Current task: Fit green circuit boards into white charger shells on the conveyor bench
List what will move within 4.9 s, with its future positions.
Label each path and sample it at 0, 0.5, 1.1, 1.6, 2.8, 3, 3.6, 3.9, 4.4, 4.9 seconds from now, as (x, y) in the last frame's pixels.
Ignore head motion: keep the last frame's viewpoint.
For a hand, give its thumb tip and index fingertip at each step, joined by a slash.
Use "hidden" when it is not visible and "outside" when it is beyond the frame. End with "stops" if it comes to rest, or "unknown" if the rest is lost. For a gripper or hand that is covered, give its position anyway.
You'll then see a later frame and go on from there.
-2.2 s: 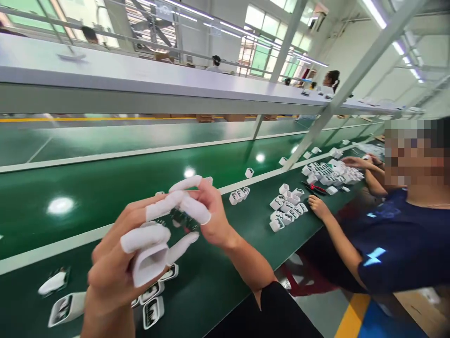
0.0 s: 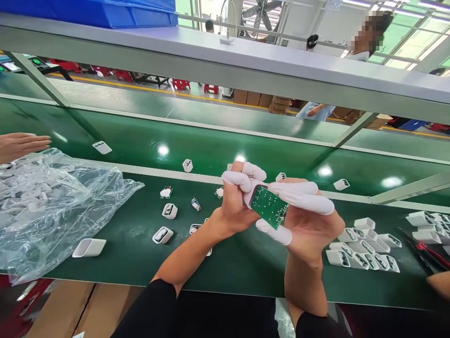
white charger shell: (250, 194) (251, 194) (254, 179) (271, 194) (281, 182) (282, 183) (243, 171) (240, 174) (236, 173) (225, 170)
green circuit board: (269, 207) (266, 205) (255, 178) hidden hidden hidden hidden hidden hidden hidden
white charger shell: hidden (221, 168) (221, 168) (221, 168) (197, 161) (195, 160) (233, 273) (237, 271) stops
left hand: (280, 211)/(245, 190) (279, 206)/(247, 191) (281, 190)/(250, 169) (274, 219)/(276, 179) (193, 163)/(187, 159) (198, 166)/(196, 157) (237, 277)/(237, 261) (241, 279)/(242, 262) (242, 279)/(242, 262) (242, 280)/(239, 269)
right hand: (256, 217)/(279, 197) (254, 214)/(277, 197) (262, 206)/(266, 179) (272, 213)/(284, 174) (285, 181)/(272, 172) (289, 184)/(268, 175) (238, 171)/(243, 168) (240, 176)/(239, 172) (240, 174)/(236, 171) (221, 200)/(219, 197)

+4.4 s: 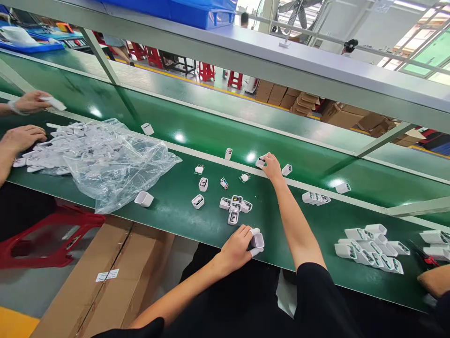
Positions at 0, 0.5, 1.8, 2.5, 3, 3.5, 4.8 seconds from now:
white charger shell: (261, 162) (181, 136) stops
white charger shell: (257, 240) (257, 241) (253, 230) (252, 231) (253, 229) (261, 231) (277, 207)
green circuit board: (245, 177) (245, 178) (260, 243) (258, 241) (258, 238) hidden hidden
left hand: (258, 249)/(260, 235) (257, 250)/(256, 241) (258, 251)/(264, 229) (255, 248)/(264, 230) (261, 252)/(261, 231) (261, 267)/(262, 241) (260, 251)/(255, 232)
right hand: (263, 164)/(260, 161) (245, 184)/(243, 181) (257, 258)/(263, 238) (256, 254)/(261, 233) (255, 255)/(258, 242) (259, 258)/(266, 239) (270, 213)/(278, 202)

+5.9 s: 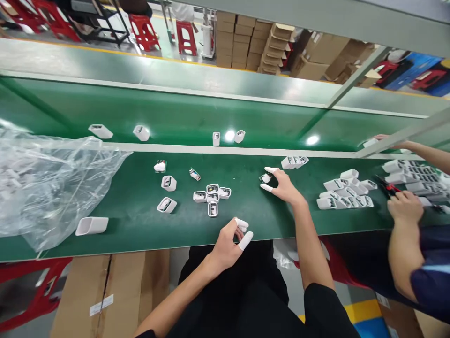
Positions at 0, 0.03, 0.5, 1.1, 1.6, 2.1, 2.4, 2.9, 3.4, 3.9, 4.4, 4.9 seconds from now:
white charger shell: (92, 225) (92, 225) (92, 225) (92, 225) (92, 225) (92, 225) (92, 225) (92, 225) (92, 225) (118, 227) (126, 223) (168, 240)
green circuit board: (195, 174) (195, 174) (195, 174) (195, 174) (195, 174) (195, 174) (195, 174) (195, 174) (195, 174) (195, 174) (196, 176) (201, 217)
green circuit board: (265, 178) (265, 178) (265, 178) hidden hidden (266, 178) (263, 179) (261, 179) (258, 182) stops
left hand: (250, 232)/(247, 230) (250, 232)/(247, 230) (253, 233)/(250, 230) (247, 238)/(244, 239) (248, 237)/(245, 241) (258, 239)/(254, 241) (257, 241)/(252, 242) (175, 205)/(153, 199) (111, 221)/(74, 238) (128, 221)/(111, 228) (131, 215)/(125, 219) (197, 237)/(185, 230)
right hand: (263, 185)/(263, 170) (262, 184)/(263, 170) (261, 158)/(267, 159) (260, 129)/(255, 137) (266, 119)/(260, 131) (258, 176)/(262, 173) (257, 181)/(261, 173) (259, 182)/(260, 179) (258, 189)/(264, 184) (225, 179)/(225, 171) (197, 176)/(201, 175) (205, 219)/(208, 221)

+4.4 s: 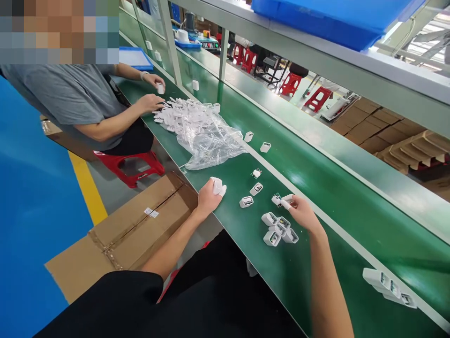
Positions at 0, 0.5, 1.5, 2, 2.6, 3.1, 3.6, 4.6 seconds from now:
white charger shell: (218, 187) (258, 230) (284, 288) (280, 290) (277, 288) (277, 289) (283, 281) (296, 290)
green circuit board: (277, 200) (284, 238) (306, 297) (312, 314) (301, 302) (300, 302) (297, 283) hidden
left hand: (224, 186)/(219, 184) (280, 250)/(270, 235) (304, 316)/(292, 290) (285, 314)/(291, 288) (284, 300)/(288, 287) (284, 297)/(289, 288) (295, 306)/(294, 278) (299, 308)/(291, 291)
right hand: (280, 201)/(279, 202) (289, 243)/(283, 246) (301, 300)/(313, 289) (301, 327)/(323, 312) (286, 314)/(315, 301) (286, 312)/(313, 299) (278, 302)/(304, 289) (309, 300)/(296, 279)

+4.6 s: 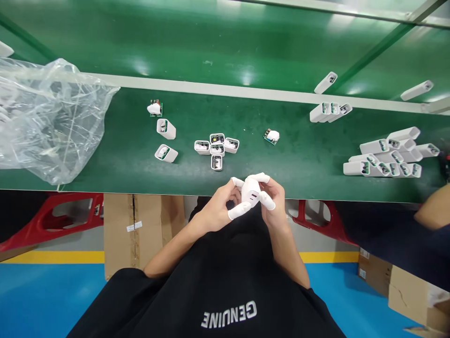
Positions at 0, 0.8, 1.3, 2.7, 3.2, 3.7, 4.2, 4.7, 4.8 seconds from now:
white charger shell: (251, 191) (250, 192) (260, 191) (165, 64) (160, 65) (140, 59) (111, 49) (57, 26) (57, 26)
left hand: (253, 205)/(248, 194) (257, 203)/(243, 197) (266, 209)/(254, 185) (173, 63)/(164, 56) (170, 117)/(152, 102) (160, 67)/(148, 59) (124, 50)/(114, 45) (159, 118)/(152, 95) (155, 116)/(151, 87)
right hand: (257, 193)/(250, 181) (254, 190)/(251, 192) (273, 198)/(258, 180) (258, 172)/(257, 161) (256, 170)/(256, 162) stops

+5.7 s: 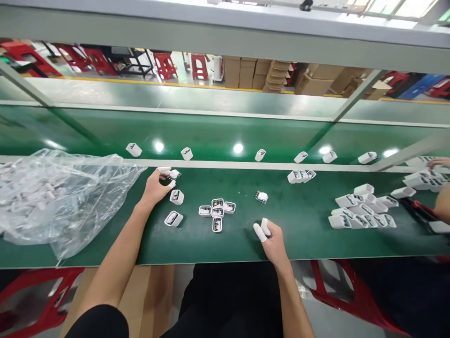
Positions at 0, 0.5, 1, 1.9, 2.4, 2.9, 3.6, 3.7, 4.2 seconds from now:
green circuit board: (173, 175) (173, 173) (252, 230) (264, 227) (266, 228) stops
white charger shell: (364, 190) (364, 190) (364, 190) (364, 190) (364, 190) (362, 187) (368, 181) (378, 177) (306, 200)
left hand: (174, 181)/(171, 169) (176, 160)/(163, 170) (252, 232)/(234, 220) (266, 232)/(262, 221) (267, 231)/(267, 225) (266, 230)/(268, 225) (265, 231)/(268, 226) (265, 231)/(268, 226) (264, 233)/(271, 229)
right hand: (255, 223)/(269, 236) (261, 222)/(276, 241) (274, 221)/(276, 237) (298, 220)/(292, 229) (375, 192)/(383, 184) (363, 190)/(371, 187) (358, 185)/(368, 182) (372, 181)/(380, 178) (312, 207)/(310, 202)

